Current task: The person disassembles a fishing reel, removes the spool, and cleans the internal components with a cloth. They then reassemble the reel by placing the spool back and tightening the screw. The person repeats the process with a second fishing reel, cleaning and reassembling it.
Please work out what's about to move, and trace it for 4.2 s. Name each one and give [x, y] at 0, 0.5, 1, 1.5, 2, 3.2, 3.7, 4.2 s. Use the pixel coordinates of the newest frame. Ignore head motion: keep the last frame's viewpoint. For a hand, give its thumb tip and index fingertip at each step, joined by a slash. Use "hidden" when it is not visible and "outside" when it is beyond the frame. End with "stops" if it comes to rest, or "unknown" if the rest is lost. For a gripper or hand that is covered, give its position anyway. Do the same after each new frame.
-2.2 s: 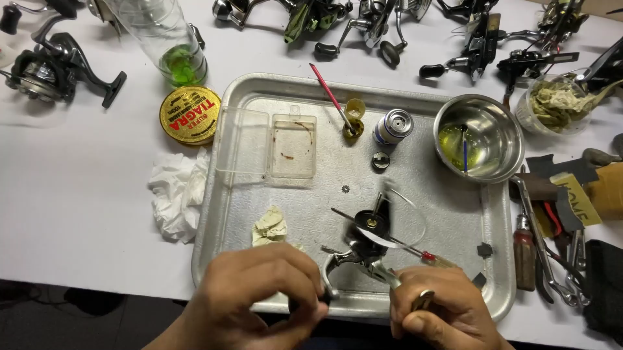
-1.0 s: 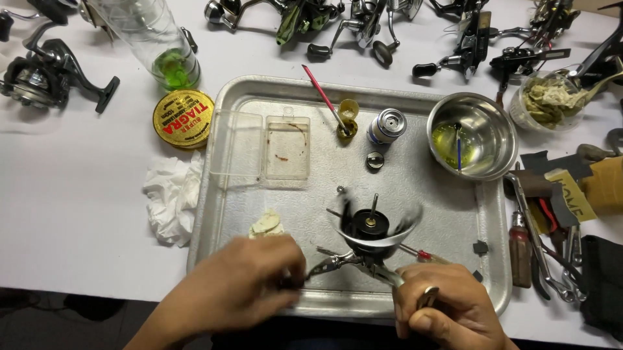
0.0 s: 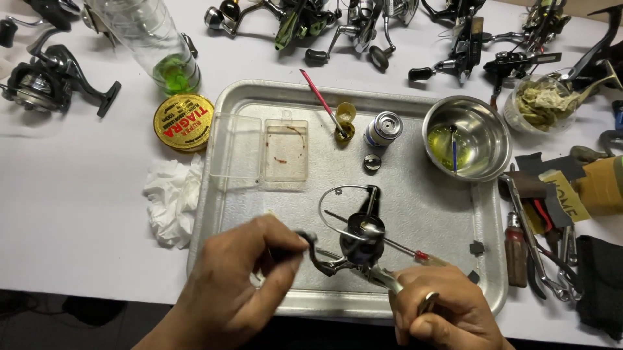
black spinning reel body with silver bail: [360, 251] [413, 218] [407, 194] [360, 164] [325, 180] [330, 245] [336, 227] [339, 222]
small metal washer: [338, 192] [338, 192] [338, 192] hidden hidden hidden [401, 182] [414, 188]
left hand: [296, 258]/[300, 252] [244, 284]/[251, 264] [297, 207]/[301, 175] [339, 175]/[360, 141] [338, 215]/[354, 156] [327, 271]/[360, 240] [339, 252]/[352, 226] [346, 248]/[352, 222]
right hand: [415, 321]/[406, 327] [503, 288]/[476, 288] [491, 255]/[469, 262] [439, 195]/[429, 211] [398, 215]/[396, 232] [356, 186]/[359, 188] [406, 176]/[407, 185] [420, 181]/[426, 190]

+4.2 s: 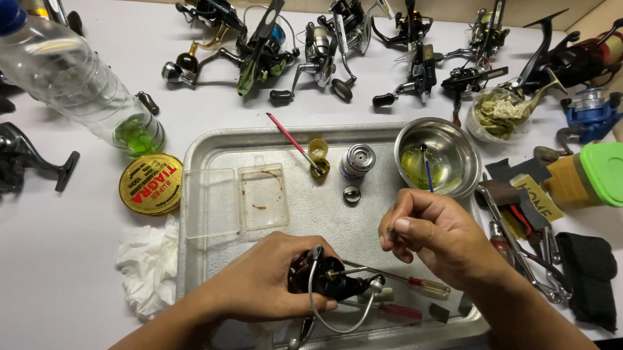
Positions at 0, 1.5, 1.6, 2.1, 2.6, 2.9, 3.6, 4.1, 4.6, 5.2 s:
black spinning reel body with silver bail: [323, 277] [316, 278] [315, 276] [318, 275] [317, 276] [319, 279] [320, 284] [320, 287] [324, 294] [317, 275]
small metal washer: [391, 233] [388, 222] [390, 235] [370, 272] [365, 273] [363, 278] [365, 291] [367, 299] [381, 302] [368, 263]
left hand: [334, 306]/[337, 274] [324, 311]/[331, 270] [327, 307]/[328, 268] [330, 304]/[331, 266] [331, 307]/[334, 267] [331, 309]/[334, 270] [328, 311]/[337, 272] [327, 312]/[338, 275] [331, 328]/[329, 283] [332, 304]/[310, 274]
right hand: [397, 223]/[405, 230] [393, 219]/[394, 216] [396, 235]/[396, 231] [376, 281]/[372, 269] [369, 280]/[363, 273] [367, 281]/[361, 281] [365, 290]/[368, 292] [365, 297]/[368, 298] [378, 303]/[382, 301] [358, 276]/[359, 258]

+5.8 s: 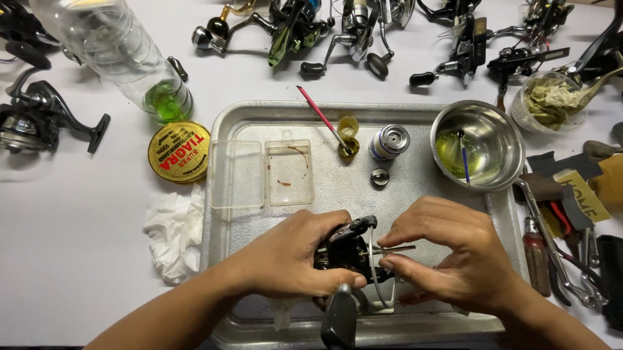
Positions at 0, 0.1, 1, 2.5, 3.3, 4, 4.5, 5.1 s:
black spinning reel body with silver bail: [346, 257] [345, 257] [343, 247] [336, 229] [337, 239] [340, 237] [341, 237] [338, 233]
silver and blue spool with white line: [389, 143] [389, 143] [389, 143] [451, 159] [424, 209] [408, 220] [399, 225] [414, 215]
left hand: [362, 283]/[337, 255] [361, 282]/[339, 254] [360, 276]/[332, 251] [349, 256]/[334, 183] [361, 269]/[334, 228] [362, 265]/[336, 231] [361, 264]/[335, 230] [358, 257]/[330, 227]
right hand: [380, 260]/[383, 246] [379, 259]/[382, 248] [456, 176]/[445, 185] [452, 194]/[470, 150] [429, 226]/[447, 193] [416, 230]/[424, 214] [412, 237]/[414, 225] [438, 231]/[427, 191]

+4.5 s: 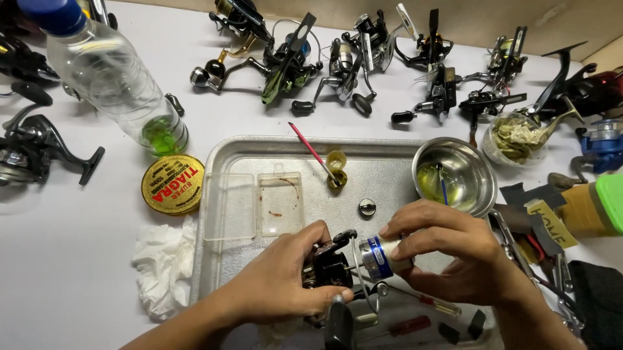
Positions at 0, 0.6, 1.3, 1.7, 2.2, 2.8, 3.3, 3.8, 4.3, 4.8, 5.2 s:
black spinning reel body with silver bail: [329, 268] [326, 264] [323, 263] [326, 263] [330, 269] [332, 271] [333, 275] stops
silver and blue spool with white line: [384, 257] [397, 247] [385, 245] [381, 251] [382, 259] [379, 265] [373, 272] [379, 280] [379, 274] stops
left hand: [349, 296]/[323, 261] [345, 289]/[318, 259] [333, 280]/[321, 262] [331, 285]/[325, 264] [349, 296]/[329, 264] [350, 300]/[329, 264] [354, 314]/[326, 263] [355, 319]/[328, 268] [355, 310]/[326, 261] stops
right hand: [395, 268]/[397, 257] [419, 262]/[408, 223] [410, 264]/[402, 227] [404, 268]/[398, 239] [394, 286]/[393, 245] [395, 287]/[397, 262] [390, 308]/[386, 260] [402, 298]/[400, 260] [393, 296]/[385, 251] [426, 260]/[400, 252] [463, 294]/[402, 238]

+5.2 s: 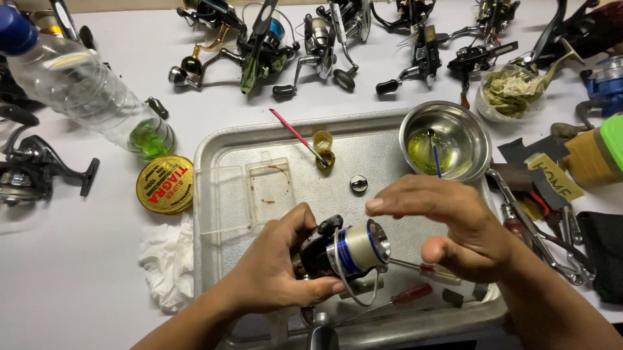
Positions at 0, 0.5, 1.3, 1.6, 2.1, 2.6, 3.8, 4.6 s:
black spinning reel body with silver bail: [319, 255] [321, 259] [319, 262] [320, 262] [323, 270] stops
silver and blue spool with white line: [362, 247] [361, 253] [363, 257] [363, 259] [366, 266] stops
left hand: [341, 287]/[310, 246] [338, 290]/[308, 249] [339, 291]/[311, 251] [344, 295]/[313, 254] [346, 302]/[309, 258] stops
right hand: [430, 257]/[376, 209] [428, 229]/[381, 228] [443, 274]/[371, 240] [434, 274]/[369, 238] [423, 234]/[375, 211] [499, 319]/[423, 257] [454, 249]/[387, 209] [435, 288]/[372, 237]

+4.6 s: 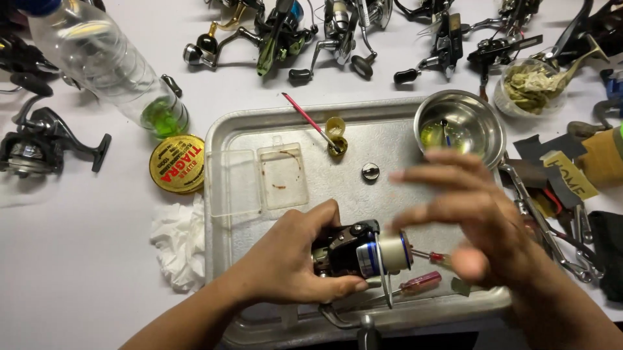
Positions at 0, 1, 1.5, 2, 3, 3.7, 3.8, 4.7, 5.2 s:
silver and blue spool with white line: [386, 254] [384, 250] [383, 248] [380, 245] [383, 246] [380, 242] stops
left hand: [364, 288]/[331, 246] [364, 285]/[329, 244] [363, 285]/[329, 243] [364, 281]/[328, 241] [364, 282]/[331, 242] [363, 279]/[327, 241] stops
right hand: [469, 275]/[394, 225] [489, 244]/[438, 209] [497, 281]/[446, 240] [422, 301]/[426, 263] [441, 224]/[430, 178] [445, 212]/[452, 189] [406, 260]/[415, 208] [414, 165]/[410, 159] [373, 176]/[367, 166]

